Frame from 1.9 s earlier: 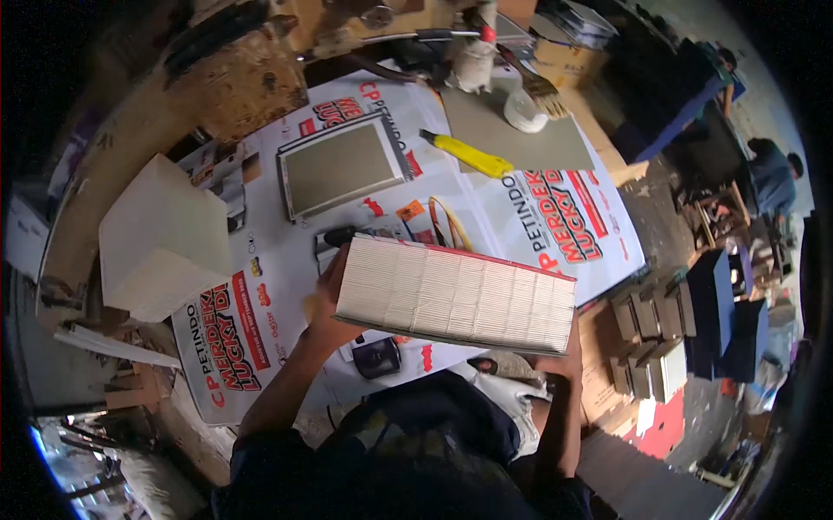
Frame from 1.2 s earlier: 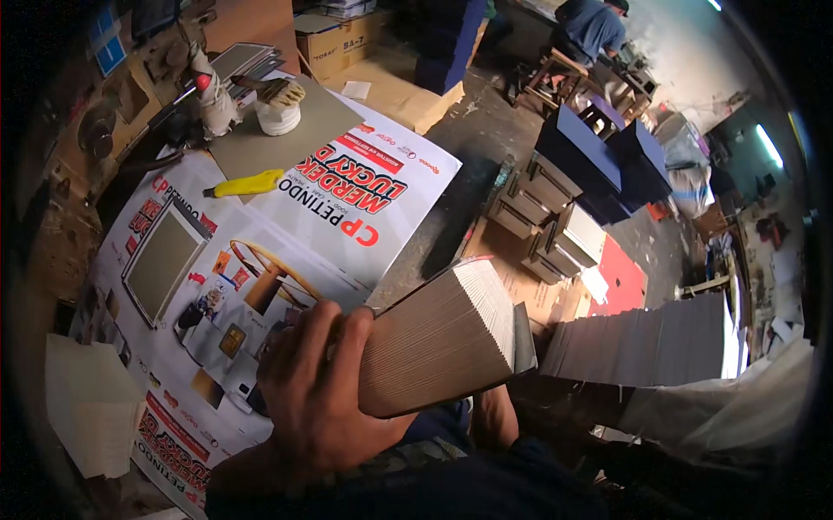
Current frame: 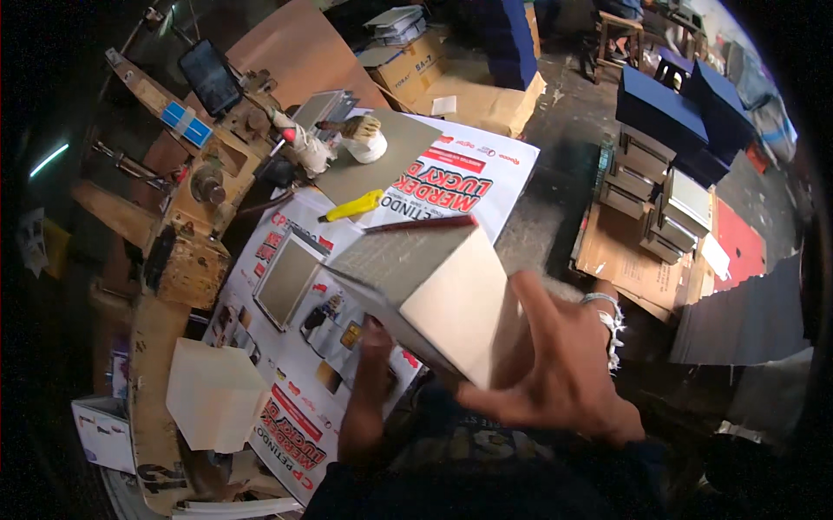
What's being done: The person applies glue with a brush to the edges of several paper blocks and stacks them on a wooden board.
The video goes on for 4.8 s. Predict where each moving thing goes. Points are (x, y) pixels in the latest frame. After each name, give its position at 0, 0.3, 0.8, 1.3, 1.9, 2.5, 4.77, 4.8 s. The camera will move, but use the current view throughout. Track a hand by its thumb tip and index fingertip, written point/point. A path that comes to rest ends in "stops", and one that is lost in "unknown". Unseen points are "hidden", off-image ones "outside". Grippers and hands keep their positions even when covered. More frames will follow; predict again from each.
thick paper block with gray cover and red edge: (427, 296) (376, 275) (358, 295) (367, 313) (364, 308) (389, 295) (696, 192) (696, 193)
left hand: (375, 304)/(394, 280) (363, 327)/(342, 295) (352, 337)/(323, 312) (344, 348)/(326, 328) (347, 312)/(342, 296) (333, 329)/(338, 315) (664, 219)/(659, 215) (664, 219)/(658, 216)
right hand: (472, 383)/(509, 292) (447, 297)/(434, 238) (429, 299)/(406, 251) (439, 304)/(414, 256) (390, 366)/(393, 272) (449, 320)/(466, 276) (689, 207)/(693, 220) (689, 208)/(693, 221)

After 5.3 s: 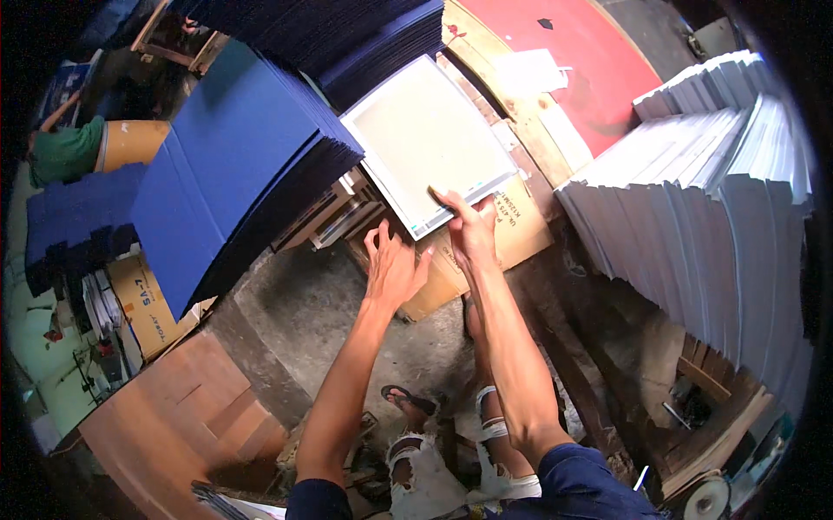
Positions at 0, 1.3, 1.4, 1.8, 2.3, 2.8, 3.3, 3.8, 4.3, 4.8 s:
thick paper block with gray cover and red edge: (426, 146) (430, 148) (430, 145) (420, 162) stops
left hand: (428, 250)/(421, 224) (429, 241)/(398, 209) (429, 241)/(399, 209) (416, 288)/(389, 262) (415, 354)/(409, 358) (389, 516)/(386, 512) outside outside outside outside
right hand: (449, 188)/(464, 173) (439, 189)/(458, 184) (440, 187)/(458, 183) (463, 201)/(475, 196) (466, 291)/(466, 295) (426, 357)/(423, 347) outside outside outside outside

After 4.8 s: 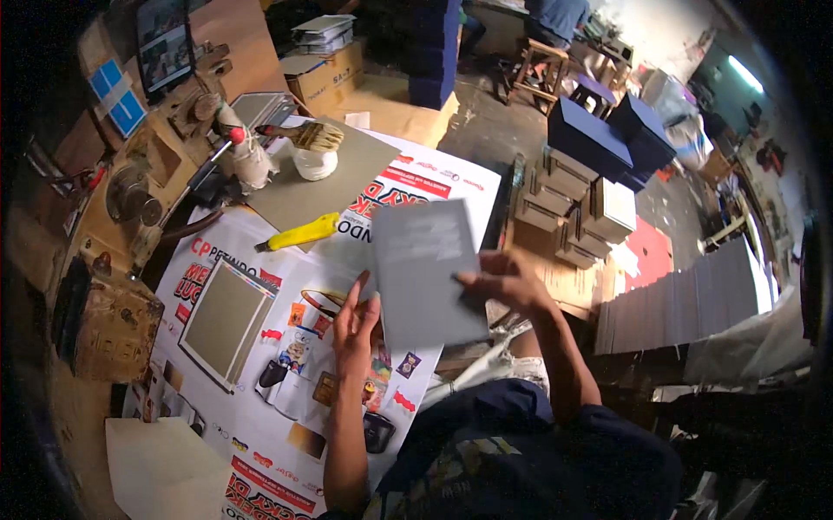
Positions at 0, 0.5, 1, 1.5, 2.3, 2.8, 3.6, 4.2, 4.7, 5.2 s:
gray cover sheet: (427, 273) (429, 244) stops
left hand: (374, 298)/(368, 280) (358, 297)/(364, 291) (372, 292)/(384, 295) (375, 292)/(387, 295) (371, 290)/(387, 293) (376, 287)/(395, 291) stops
right hand: (465, 276)/(466, 268) (395, 171)/(408, 146) (200, 107)/(208, 80) (190, 99)/(192, 66) (362, 476)/(327, 459) (428, 487)/(409, 469) (421, 498)/(397, 483) (422, 487)/(392, 470) (417, 484)/(387, 464) (394, 490)/(362, 475)

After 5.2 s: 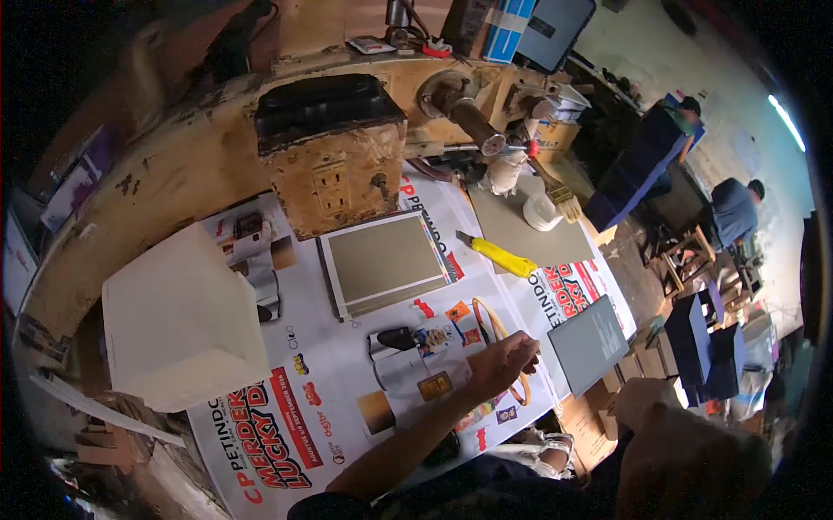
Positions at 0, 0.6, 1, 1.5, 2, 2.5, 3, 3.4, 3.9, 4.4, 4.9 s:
right hand: (641, 474)/(653, 454) (589, 468)/(588, 449) (481, 515)/(456, 513) (583, 108)/(574, 107) (558, 52)/(560, 46) (571, 47)/(567, 49) (556, 34)/(577, 42) (549, 34)/(579, 44) (588, 44)/(591, 48) (566, 71)/(572, 54) (618, 151)/(638, 133)

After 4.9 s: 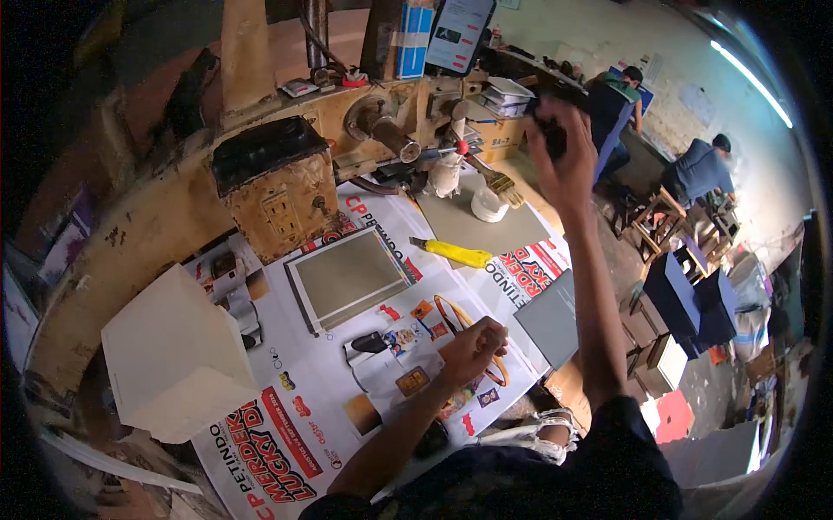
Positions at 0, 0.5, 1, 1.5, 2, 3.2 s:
gray cover sheet: (551, 318) (563, 309) stops
cream sewn paper block: (165, 351) (165, 351) (165, 351) (163, 336) (175, 341) (429, 404)
left hand: (505, 334)/(505, 335) (505, 337)/(504, 337) (219, 382)/(192, 377) (129, 382)/(128, 395) (156, 393)/(174, 426) (418, 457)/(330, 420)
right hand: (533, 128)/(548, 106) (535, 326)/(552, 297) (516, 315)/(525, 290) (310, 332)/(303, 316) (215, 301)/(217, 303) (496, 406)/(492, 317)

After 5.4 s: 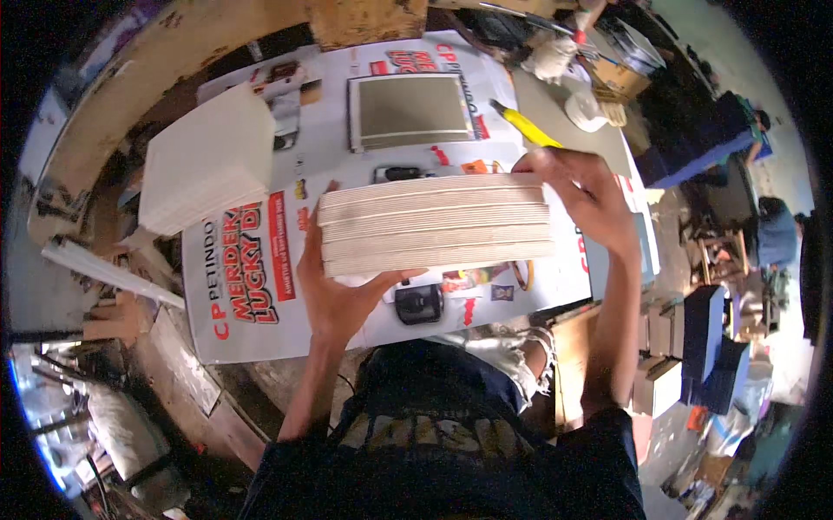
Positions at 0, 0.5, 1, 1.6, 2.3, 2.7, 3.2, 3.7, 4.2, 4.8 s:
cream sewn paper block: (435, 224) (436, 224) (423, 225) (418, 177) (445, 208) (428, 222) (472, 215) (460, 264) (433, 238) (399, 214)
left hand: (410, 268)/(333, 190) (404, 273)/(343, 218) (401, 259)/(330, 208) (393, 253)/(319, 184) (420, 267)/(411, 228) (402, 270)/(391, 231) (399, 232)/(415, 216) (404, 299)/(395, 255) (346, 305)/(349, 249) (364, 281)/(350, 243)
right hand: (525, 175)/(517, 168) (491, 265)/(530, 183) (480, 280)/(501, 135) (466, 259)/(504, 177) (470, 282)/(487, 237) (460, 290)/(488, 241) (523, 260)/(552, 214) (536, 334)/(549, 317) (507, 323)/(530, 235) (453, 297)/(478, 219)

